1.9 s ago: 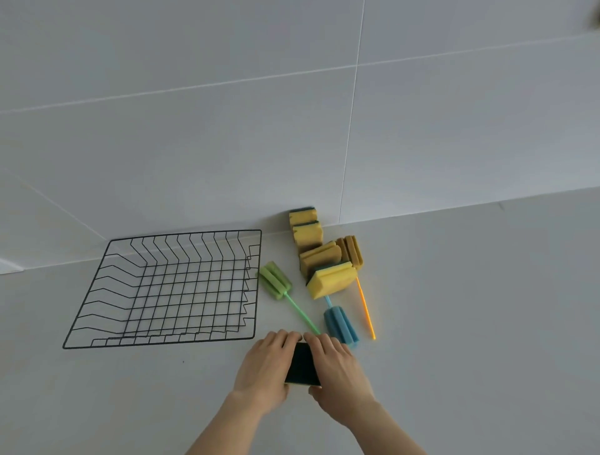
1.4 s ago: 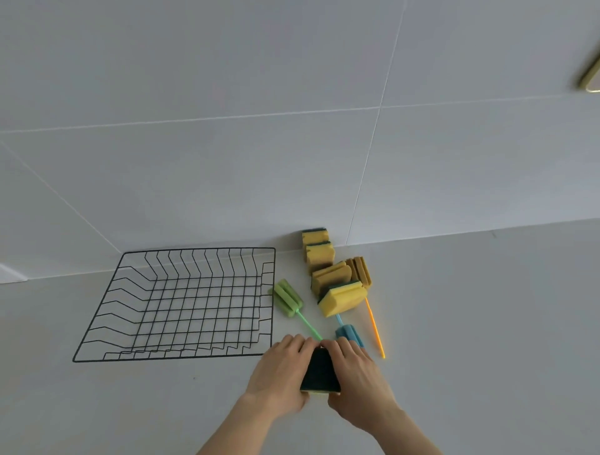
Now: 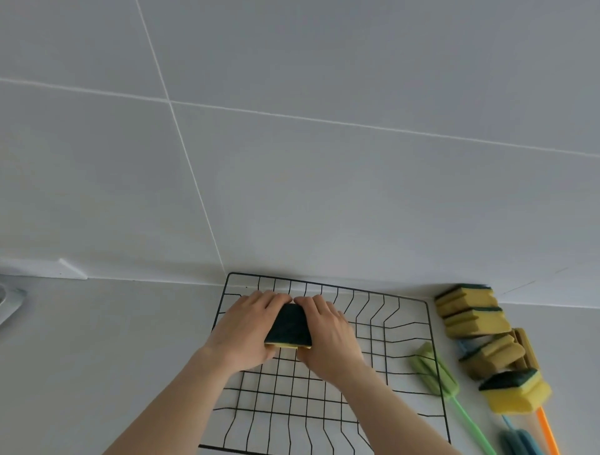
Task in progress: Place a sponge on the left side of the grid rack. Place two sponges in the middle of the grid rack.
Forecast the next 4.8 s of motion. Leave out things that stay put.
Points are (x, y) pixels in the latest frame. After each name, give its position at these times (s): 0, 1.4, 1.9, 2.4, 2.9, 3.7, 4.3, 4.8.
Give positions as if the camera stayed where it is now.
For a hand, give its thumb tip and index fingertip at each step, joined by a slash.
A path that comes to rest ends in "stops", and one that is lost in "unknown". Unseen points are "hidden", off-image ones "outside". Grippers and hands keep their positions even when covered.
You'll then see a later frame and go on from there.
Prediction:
stack of yellow and green sponges: (289, 326) (265, 314) (264, 313) (253, 310) stops
left hand: (278, 345)/(290, 299) (247, 343)/(257, 292) (254, 339)/(259, 289) (257, 343)/(256, 288) (286, 363)/(266, 297) (472, 449)/(435, 363) (557, 431)/(506, 346) (534, 414)/(495, 345)
right hand: (300, 348)/(295, 304) (276, 336)/(275, 288) (272, 335)/(277, 289) (269, 334)/(285, 285) (318, 366)/(340, 311) (515, 453)/(523, 383) (549, 416)/(554, 361) (529, 390)/(534, 344)

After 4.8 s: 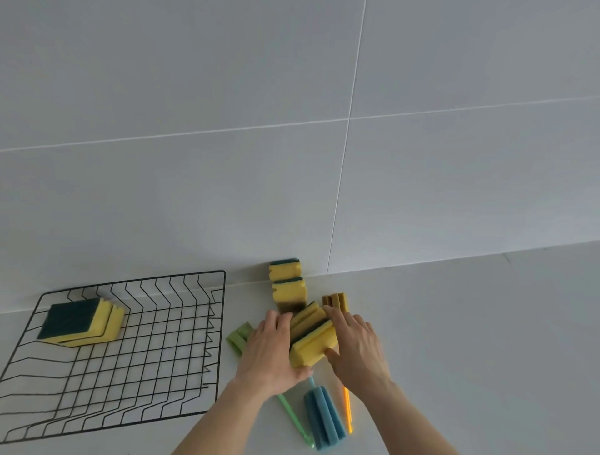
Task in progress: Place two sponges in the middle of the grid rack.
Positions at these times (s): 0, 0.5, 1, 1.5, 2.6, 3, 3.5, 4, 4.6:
pair of yellow and green sponges: (311, 335) (297, 336) (247, 370) (166, 380) (120, 326) (124, 320) stops
left hand: (316, 368)/(293, 311) (283, 376)/(289, 308) (197, 410)/(236, 359) (125, 437)/(142, 350) (107, 352)/(112, 296) (114, 350)/(116, 297) (116, 344)/(117, 294) (117, 341)/(118, 297) (111, 346)/(109, 289)
right hand: (323, 347)/(326, 303) (300, 369)/(328, 289) (248, 412)/(251, 328) (165, 425)/(183, 352) (129, 346)/(129, 296) (136, 338)/(132, 293) (130, 341)/(131, 286) (136, 334)/(135, 298) (112, 332)/(139, 286)

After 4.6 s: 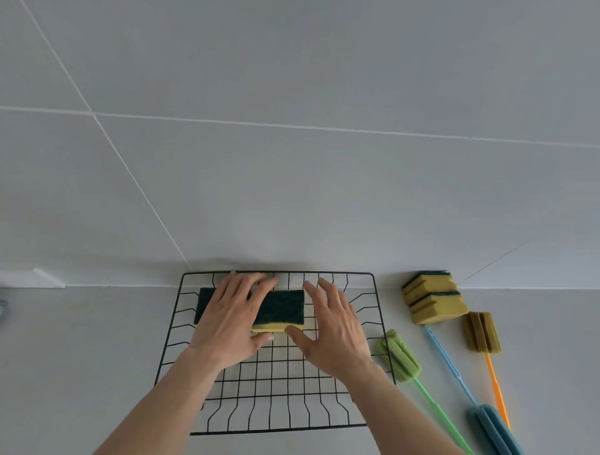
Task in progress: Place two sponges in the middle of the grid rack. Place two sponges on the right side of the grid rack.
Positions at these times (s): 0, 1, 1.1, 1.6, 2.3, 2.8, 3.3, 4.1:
pair of yellow and green sponges: (435, 297) (435, 297) (435, 297) (439, 307) (468, 314) (430, 335) (373, 330) (329, 306)
left hand: (274, 341)/(271, 280) (438, 336)/(425, 283) (446, 333)/(431, 278) (447, 332)/(438, 285) (465, 358)/(484, 301) (445, 393)/(449, 289) (368, 370)/(374, 294) (319, 329)/(324, 279)
right hand: (288, 328)/(308, 282) (457, 333)/(473, 297) (459, 324)/(476, 290) (453, 305)/(459, 281) (479, 342)/(483, 284) (445, 372)/(460, 309) (406, 370)/(404, 309) (349, 327)/(342, 283)

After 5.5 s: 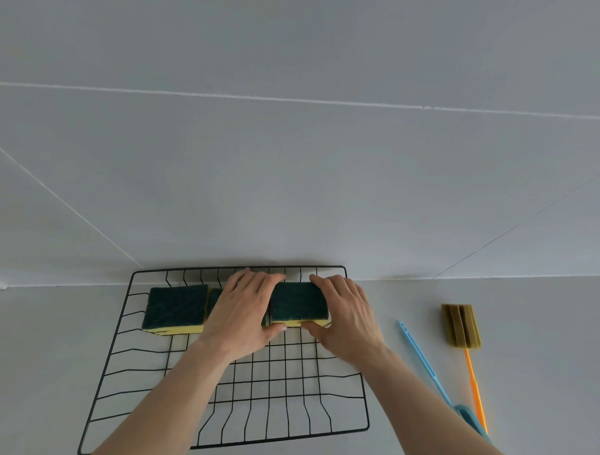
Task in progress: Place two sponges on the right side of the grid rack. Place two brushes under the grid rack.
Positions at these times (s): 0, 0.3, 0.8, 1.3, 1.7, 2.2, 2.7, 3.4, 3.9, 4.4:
green sponge brush: (379, 369) (379, 369) (379, 369) (379, 369) (379, 369) (379, 369) (379, 369) (385, 384) (408, 381) (306, 369)
blue sponge brush: (445, 397) (445, 397) (445, 397) (445, 397) (445, 397) (445, 397) (445, 397) (447, 400) (464, 385) (363, 365)
left hand: (288, 330)/(281, 278) (284, 327)/(280, 279) (287, 330)/(279, 273) (259, 340)/(259, 277) (260, 338)/(260, 281) (312, 345)/(302, 286) (411, 410)/(420, 358) (373, 369)/(398, 346) (406, 384)/(418, 362) (287, 398)/(297, 359)
right hand: (301, 324)/(312, 278) (304, 322)/(311, 276) (303, 322)/(316, 271) (309, 325)/(312, 276) (309, 326)/(313, 276) (355, 342)/(373, 298) (461, 413)/(468, 373) (452, 420)/(453, 388) (479, 407)/(470, 377) (385, 386)/(368, 365)

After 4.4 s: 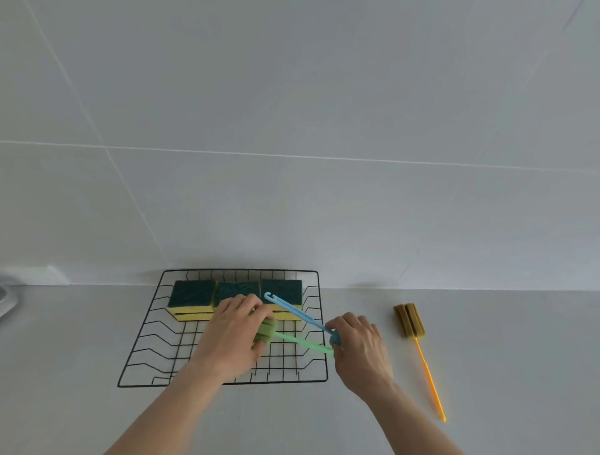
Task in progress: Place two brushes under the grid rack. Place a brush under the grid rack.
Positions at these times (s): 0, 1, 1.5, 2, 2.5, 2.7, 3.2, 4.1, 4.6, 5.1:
green sponge brush: (283, 337) (216, 362) (214, 363) (217, 364) (227, 365) stops
blue sponge brush: (321, 326) (228, 336) (222, 333) (222, 334) (222, 337) (220, 336) (213, 330) stops
left hand: (266, 343)/(274, 317) (195, 362)/(191, 344) (191, 343)/(192, 333) (200, 341)/(206, 333) (201, 345)/(208, 340) (203, 346)/(208, 336) (237, 348)/(239, 328) (403, 341)/(405, 317) (403, 330)/(431, 312) (393, 321)/(411, 316)
right hand: (335, 339)/(324, 325) (254, 351)/(241, 335) (258, 351)/(243, 337) (240, 346)/(237, 330) (245, 345)/(241, 332) (243, 345)/(244, 328) (277, 347)/(288, 325) (432, 367)/(438, 348) (427, 371)/(434, 364) (436, 371)/(434, 365)

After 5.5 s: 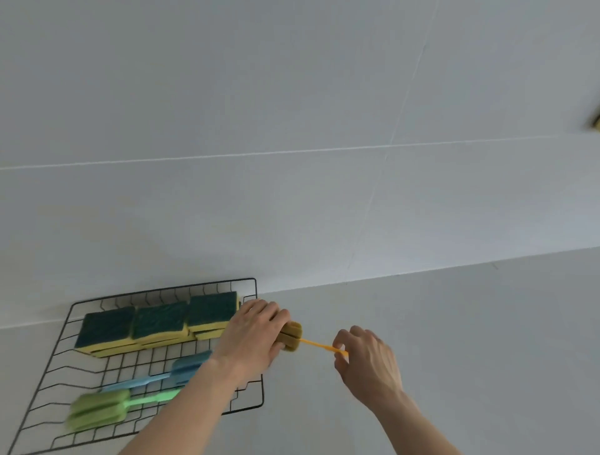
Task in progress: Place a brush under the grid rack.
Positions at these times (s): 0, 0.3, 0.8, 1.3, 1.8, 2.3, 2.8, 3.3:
orange-handled sponge brush: (310, 342) (233, 349) (146, 361) (151, 362) (150, 359) (145, 365) (145, 360) (146, 359)
left hand: (287, 342)/(290, 319) (205, 360)/(205, 334) (109, 388)/(106, 362) (119, 382)/(110, 371) (108, 385)/(112, 368) (110, 385)/(112, 364) (112, 387)/(115, 370) (132, 388)/(139, 366)
right hand: (336, 348)/(333, 343) (264, 350)/(258, 343) (189, 360)/(173, 350) (191, 360)/(179, 352) (167, 370)/(174, 349) (164, 380)/(173, 365) (165, 377)/(176, 361) (166, 380)/(175, 371)

